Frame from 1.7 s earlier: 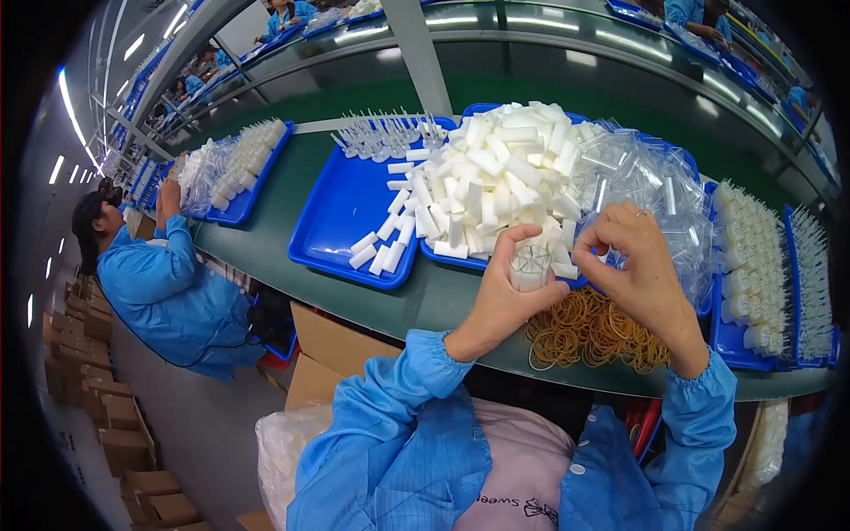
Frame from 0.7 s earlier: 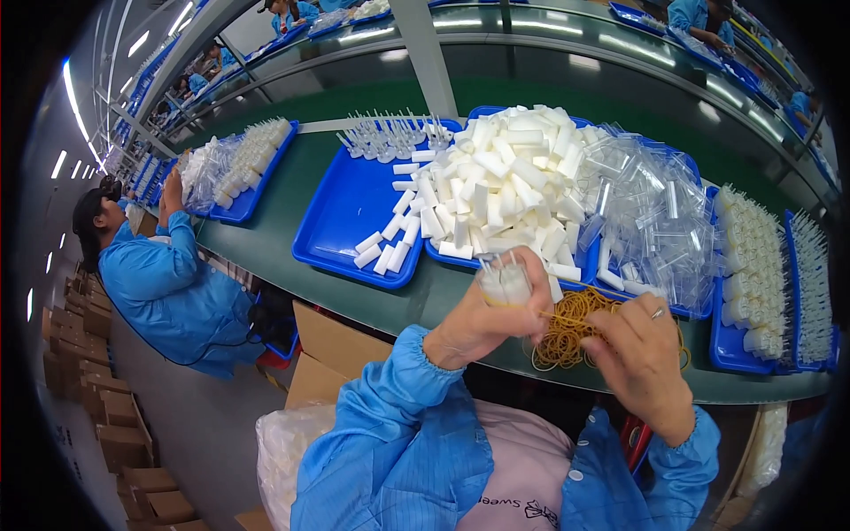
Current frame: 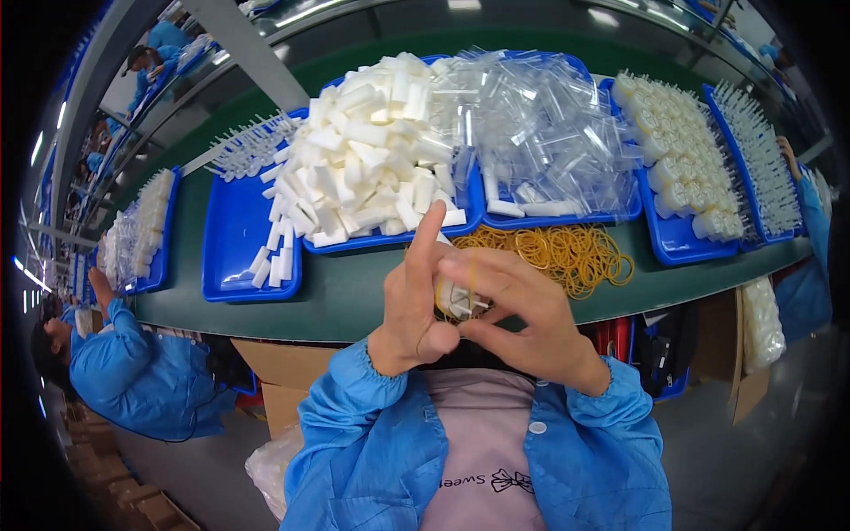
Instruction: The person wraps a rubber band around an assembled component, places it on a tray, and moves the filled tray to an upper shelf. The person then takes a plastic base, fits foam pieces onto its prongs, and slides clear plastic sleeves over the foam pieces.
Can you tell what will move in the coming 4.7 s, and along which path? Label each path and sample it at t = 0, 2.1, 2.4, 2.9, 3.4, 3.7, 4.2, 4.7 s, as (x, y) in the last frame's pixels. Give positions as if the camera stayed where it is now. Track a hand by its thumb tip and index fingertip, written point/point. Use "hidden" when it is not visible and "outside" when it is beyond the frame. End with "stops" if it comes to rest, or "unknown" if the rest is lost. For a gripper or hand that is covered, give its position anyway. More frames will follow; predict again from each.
assembled white foam cylinder component: (461, 295) (447, 271) (455, 291) (446, 298) (462, 313) (463, 311) (480, 317) (500, 299)
yellow rubber band: (470, 288) (466, 295) (458, 304) (476, 315) (546, 321) (510, 306) (490, 314) (499, 299)
left hand: (445, 337)/(428, 205) (478, 293)/(486, 235) (422, 269)/(488, 258) (429, 291)/(471, 288) (482, 377)/(491, 326) (461, 284)/(510, 257) (465, 306)/(447, 220) (465, 287)/(499, 234)
right hand: (469, 327)/(450, 261) (496, 316)/(498, 283) (506, 313)/(498, 293) (503, 323)/(509, 320) (637, 313)/(645, 326) (552, 305)/(535, 247) (481, 355)/(467, 303) (512, 320)/(513, 280)

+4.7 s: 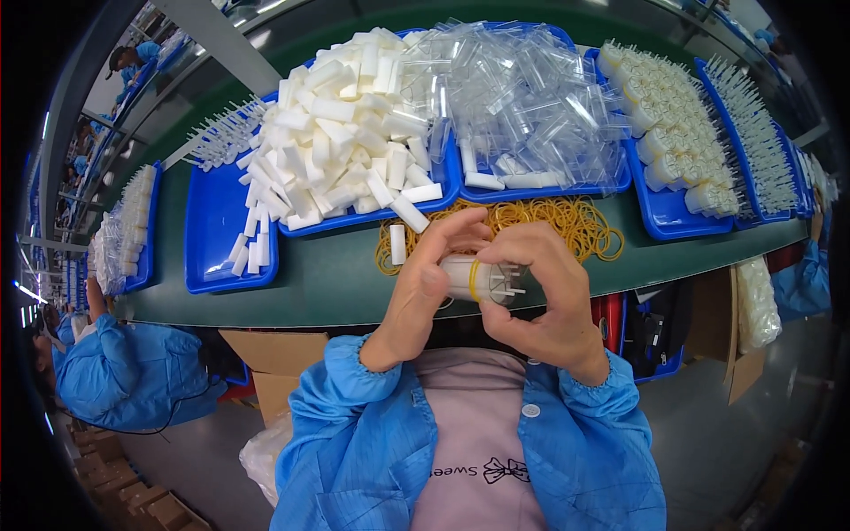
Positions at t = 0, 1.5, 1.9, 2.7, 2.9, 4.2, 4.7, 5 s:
assembled white foam cylinder component: (475, 279) (688, 202) (681, 191) (693, 190) (720, 205) stops
yellow rubber band: (474, 279) (686, 198) (679, 188) hidden hidden hidden hidden hidden
plastic base with prongs: hidden hidden hidden hidden hidden (218, 150) (248, 241) (408, 315)
white foam piece: (483, 182) (483, 182) (483, 182) (483, 182) (483, 182) (471, 157) (470, 188) (501, 201)
left hand: (433, 267)/(474, 209) (402, 306)/(411, 226) (223, 244)/(231, 219) (199, 230)/(206, 211) (209, 217)/(213, 205) (230, 150)/(222, 143) (253, 257)/(251, 233) (409, 343)/(410, 327)
right hand: (490, 301)/(488, 259) (681, 214)/(712, 188) (679, 197)/(700, 179) (687, 192)/(708, 175) (698, 200)/(713, 183) (480, 165)/(487, 156) (465, 174)/(450, 157) (506, 166)/(507, 180)

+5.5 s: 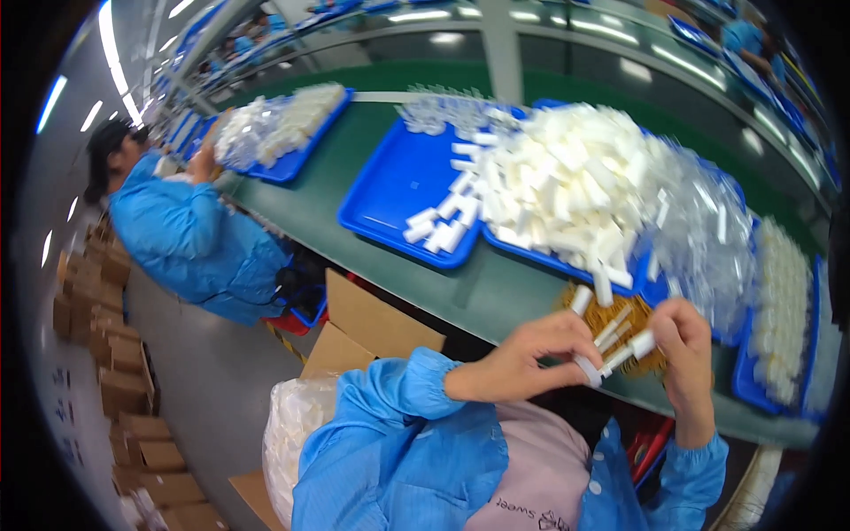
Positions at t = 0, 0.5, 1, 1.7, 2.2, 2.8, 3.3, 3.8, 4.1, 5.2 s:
plastic base with prongs: (598, 364) (585, 361) (565, 360) (607, 422) (599, 458) (568, 481) (547, 498) (551, 460) (579, 382) hidden
white foam piece: (643, 344) (641, 344) (661, 386) (608, 462) (592, 497) (569, 518) (534, 523) (532, 500) (577, 440) hidden
left hand: (583, 379)/(593, 369) (572, 376)/(581, 360) (555, 375)/(548, 366) (588, 424)/(591, 409) (581, 450)/(587, 432) (547, 480)/(549, 485) (530, 496)/(527, 495) (534, 463)/(530, 462) (563, 398)/(564, 378) unknown
right hand: (656, 316)/(653, 325) (653, 326)/(647, 327) (684, 342)/(657, 362) (626, 446)/(611, 401) (616, 490)/(600, 445) (589, 514)/(575, 481) (534, 513)/(550, 506) (544, 481)/(555, 468) (589, 419)/(583, 432) (610, 343)/(607, 347)

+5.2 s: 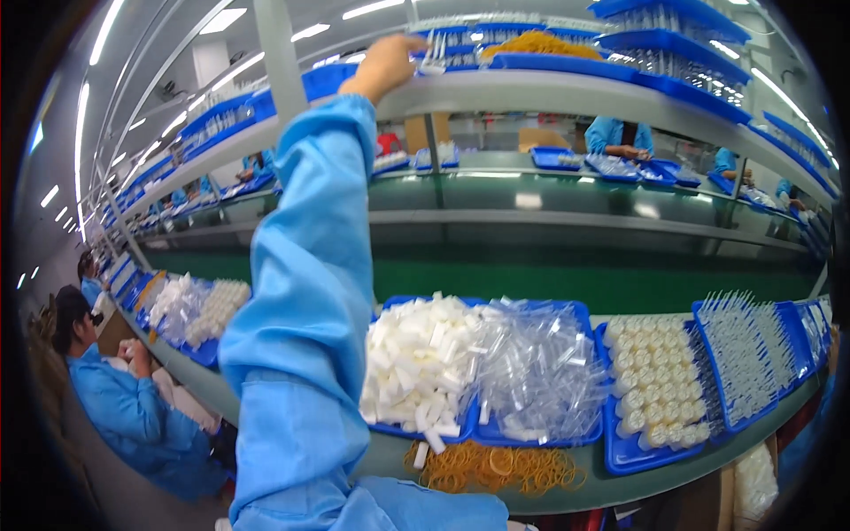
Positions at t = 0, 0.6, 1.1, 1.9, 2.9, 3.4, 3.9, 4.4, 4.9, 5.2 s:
plastic base with prongs: hidden hidden (295, 325) (301, 325) (422, 482) (424, 483) (419, 482) (426, 486) (418, 477) (408, 468)
white foam piece: hidden hidden hidden hidden (481, 454) (482, 455) (478, 457) (452, 478) (431, 467) (421, 456)
left hand: (408, 58)/(428, 43) (299, 340)/(310, 323) (299, 386)/(298, 364) (310, 331)/(302, 322) (419, 488)/(418, 483) (416, 487)/(421, 481) (410, 488)/(415, 482) (422, 498)/(426, 485) (413, 485)/(412, 472) (404, 475)/(402, 461)
right hand: (500, 472)/(501, 476) (483, 457)/(483, 462) (497, 499)/(500, 504) (505, 520)/(505, 523) (494, 445)/(491, 438) (495, 446)/(491, 440) (491, 443)/(486, 443) (467, 467)/(467, 463) (464, 442)/(469, 427) (473, 401)/(480, 393)

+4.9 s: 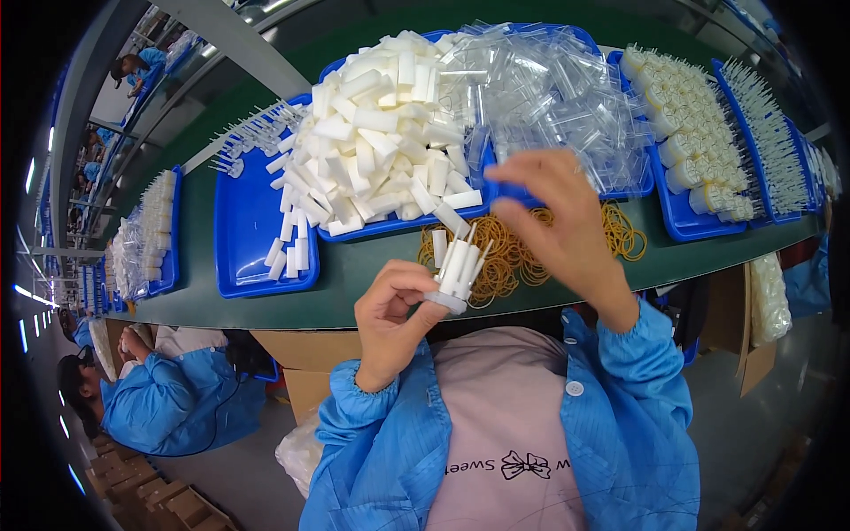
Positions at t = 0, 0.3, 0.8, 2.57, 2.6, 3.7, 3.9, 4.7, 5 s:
plastic base with prongs: (449, 293) (431, 284) (398, 266) (446, 286) (448, 288) (387, 282) (420, 291) (443, 296) (433, 312)
white foam piece: (460, 268) (439, 256) (404, 240) (463, 272) (463, 274) (393, 256) (437, 267) (461, 279) (454, 298)
white foam piece: (462, 200) (462, 200) (456, 201) (472, 236) (474, 239) (409, 257) (450, 270) (472, 279) (466, 299)
white foam piece: (452, 220) (452, 220) (452, 220) (452, 220) (452, 220) (450, 204) (466, 186) (464, 235) (465, 249)
left hand: (444, 305)/(435, 285) (427, 295)/(415, 274) (392, 275)/(379, 259) (437, 303)/(449, 291) (437, 304)/(451, 293) (384, 292)/(373, 278) (414, 301)/(412, 283) (436, 310)/(443, 294) (428, 333)/(438, 317)
right hand: (496, 214)/(497, 188) (481, 151)/(488, 137) (475, 188)/(467, 179) (482, 210)/(462, 207) (483, 215)/(464, 211) (451, 224)/(447, 197) (474, 172)/(453, 159) (472, 201)/(457, 213) (472, 236)/(452, 236)

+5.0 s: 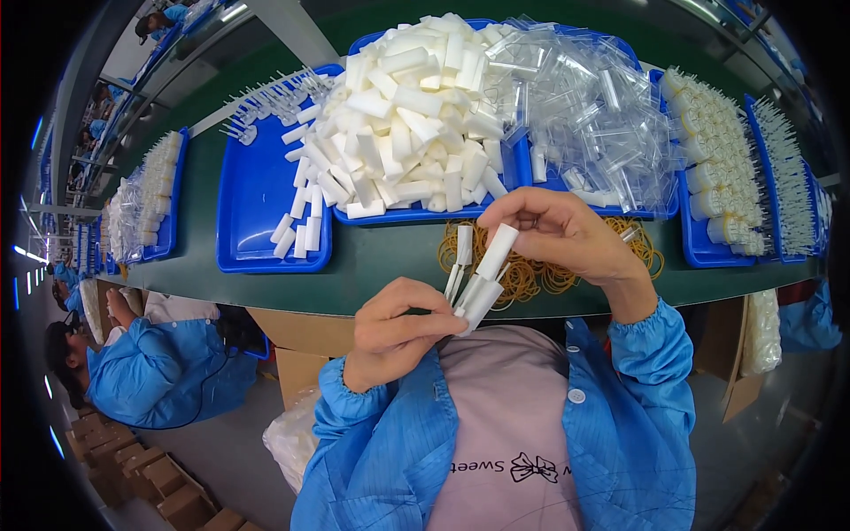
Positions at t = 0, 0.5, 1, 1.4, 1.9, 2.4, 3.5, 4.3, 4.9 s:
plastic base with prongs: (460, 315) (466, 302) (413, 276) (372, 271) (477, 309) (471, 307) (476, 314) (469, 295) (463, 296)
white foam piece: (478, 300) (471, 279) (418, 253) (378, 244) (473, 277) (462, 278) (481, 301) (474, 268) (468, 269)
white foam piece: (486, 300) (482, 285) (430, 255) (391, 249) (489, 285) (481, 284) (489, 305) (485, 274) (480, 274)
white foam piece: (498, 251) (492, 274) (435, 256) (396, 250) (500, 285) (492, 284) (497, 304) (496, 277) (491, 277)
white foam piece: (464, 244) (464, 244) (464, 244) (464, 244) (506, 213) (511, 225) (488, 283) (465, 264) (458, 264)
left hand: (445, 333)/(462, 318) (448, 326)/(471, 310) (405, 284)/(395, 266) (367, 283)/(350, 258) (469, 320)/(478, 306) (456, 329)/(479, 307) (466, 319)/(461, 296) (459, 301)/(454, 287) (449, 302)/(447, 289)
right hand: (511, 240)/(488, 236) (497, 245)/(495, 248) (488, 236)/(476, 217) (481, 256)/(465, 245) (497, 192)/(488, 181) (516, 190)/(497, 203) (491, 281)/(490, 275) (526, 148)/(523, 146) (557, 161)/(552, 148)

